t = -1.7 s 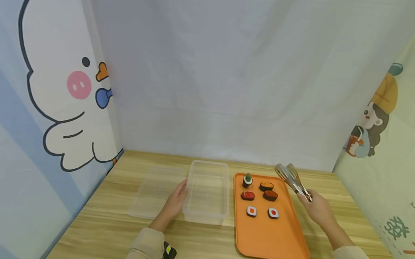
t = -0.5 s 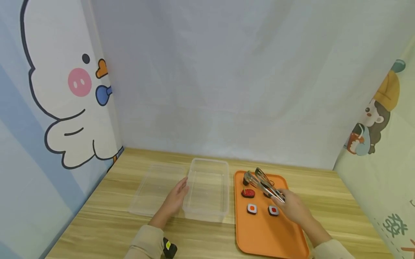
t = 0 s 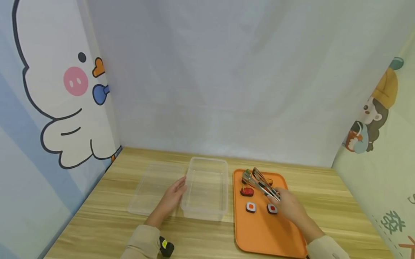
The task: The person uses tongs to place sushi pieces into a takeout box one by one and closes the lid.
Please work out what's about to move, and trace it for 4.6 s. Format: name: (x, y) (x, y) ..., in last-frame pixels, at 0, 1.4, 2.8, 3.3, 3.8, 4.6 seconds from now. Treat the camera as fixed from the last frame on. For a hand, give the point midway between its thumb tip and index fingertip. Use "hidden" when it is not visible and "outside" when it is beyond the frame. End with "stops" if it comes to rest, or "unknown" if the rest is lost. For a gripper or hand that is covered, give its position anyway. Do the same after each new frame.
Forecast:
metal tongs: (261, 185) (257, 175) (215, 168) (219, 168) (238, 167) (275, 177)
green-topped cone sushi: (246, 177) (243, 166) (202, 163) (200, 175) stops
right hand: (264, 189) (258, 184) (219, 171) (224, 171) (242, 171) (277, 180)

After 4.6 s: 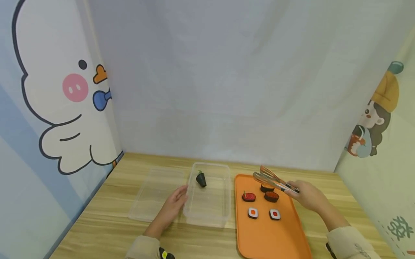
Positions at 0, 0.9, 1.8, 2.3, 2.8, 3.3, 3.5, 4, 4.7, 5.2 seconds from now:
metal tongs: (276, 182) (286, 189) (286, 190) (281, 186) (270, 177) (252, 172) (245, 171) (236, 173) (237, 173) (245, 174)
orange roe sushi: (267, 189) (267, 189) (267, 187) (263, 181) (250, 173) (233, 169) (226, 168) (218, 172) (219, 186) (219, 186)
right hand: (278, 185) (287, 190) (288, 193) (284, 188) (274, 179) (259, 172) (252, 171) (243, 173) (242, 173) (251, 174)

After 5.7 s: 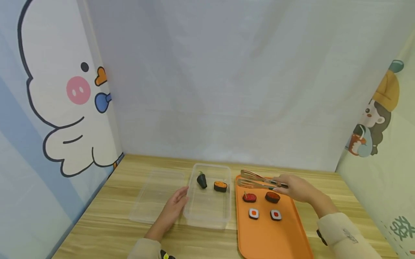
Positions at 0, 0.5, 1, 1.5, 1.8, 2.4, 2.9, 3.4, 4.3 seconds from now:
metal tongs: (262, 182) (269, 192) (271, 197) (270, 196) (269, 197) (268, 190) (264, 184) (247, 183) (221, 187)
red roe sushi with cucumber: (249, 198) (249, 198) (249, 198) (249, 198) (249, 196) (248, 187) (242, 180) (224, 181) (200, 189)
right hand: (266, 182) (273, 190) (274, 196) (272, 196) (272, 196) (273, 189) (269, 184) (253, 182) (227, 186)

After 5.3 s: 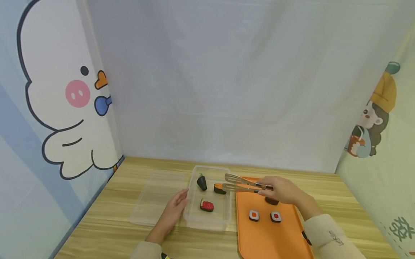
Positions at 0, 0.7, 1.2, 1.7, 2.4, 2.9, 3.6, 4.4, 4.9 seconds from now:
metal tongs: (247, 186) (275, 190) (287, 195) (292, 201) (291, 203) (284, 196) (264, 187) (243, 187) (238, 186)
dark red-orange roe sushi: (272, 201) (272, 201) (272, 201) (272, 201) (270, 198) (261, 190) (241, 184) (220, 184) (216, 184)
right hand: (252, 184) (278, 190) (288, 199) (295, 201) (293, 204) (285, 196) (269, 188) (248, 185) (243, 185)

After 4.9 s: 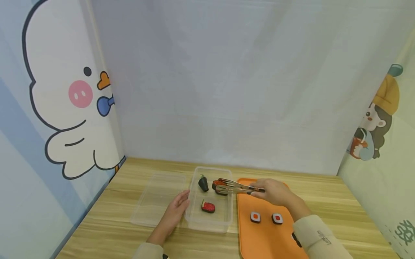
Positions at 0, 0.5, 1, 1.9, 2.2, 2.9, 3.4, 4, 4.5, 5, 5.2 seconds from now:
metal tongs: (240, 188) (241, 187) (251, 186) (274, 205) (276, 213) (275, 217) (273, 214) (267, 204) (249, 203) (232, 205) (229, 206)
dark red-orange roe sushi: (219, 186) (219, 204) stops
maki roll with orange center: (255, 217) (255, 217) (255, 217) (255, 217) (255, 217) (254, 217) (250, 213) (242, 202) (225, 203) (209, 206) (206, 207)
right hand: (245, 187) (246, 186) (256, 186) (276, 204) (279, 210) (278, 216) (276, 212) (271, 204) (254, 203) (239, 203) (235, 204)

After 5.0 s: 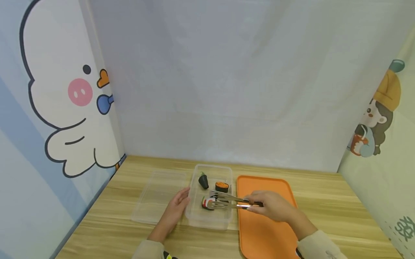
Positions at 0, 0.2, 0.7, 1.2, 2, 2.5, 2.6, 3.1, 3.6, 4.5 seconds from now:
metal tongs: (233, 202) (231, 203) (223, 205) (231, 203) (265, 200) (287, 206) (290, 208) (300, 215) (299, 218) (288, 208)
maki roll with orange center: (210, 203) (207, 204) (201, 207) (207, 219) stops
maki roll with red center: (277, 216) (277, 216) (277, 216) (277, 216) (277, 216) (277, 216) (277, 216) (277, 216) (276, 214) (263, 202)
right hand: (240, 200) (236, 201) (230, 202) (237, 201) (269, 200) (288, 207) (291, 209) (301, 216) (301, 218) (290, 208)

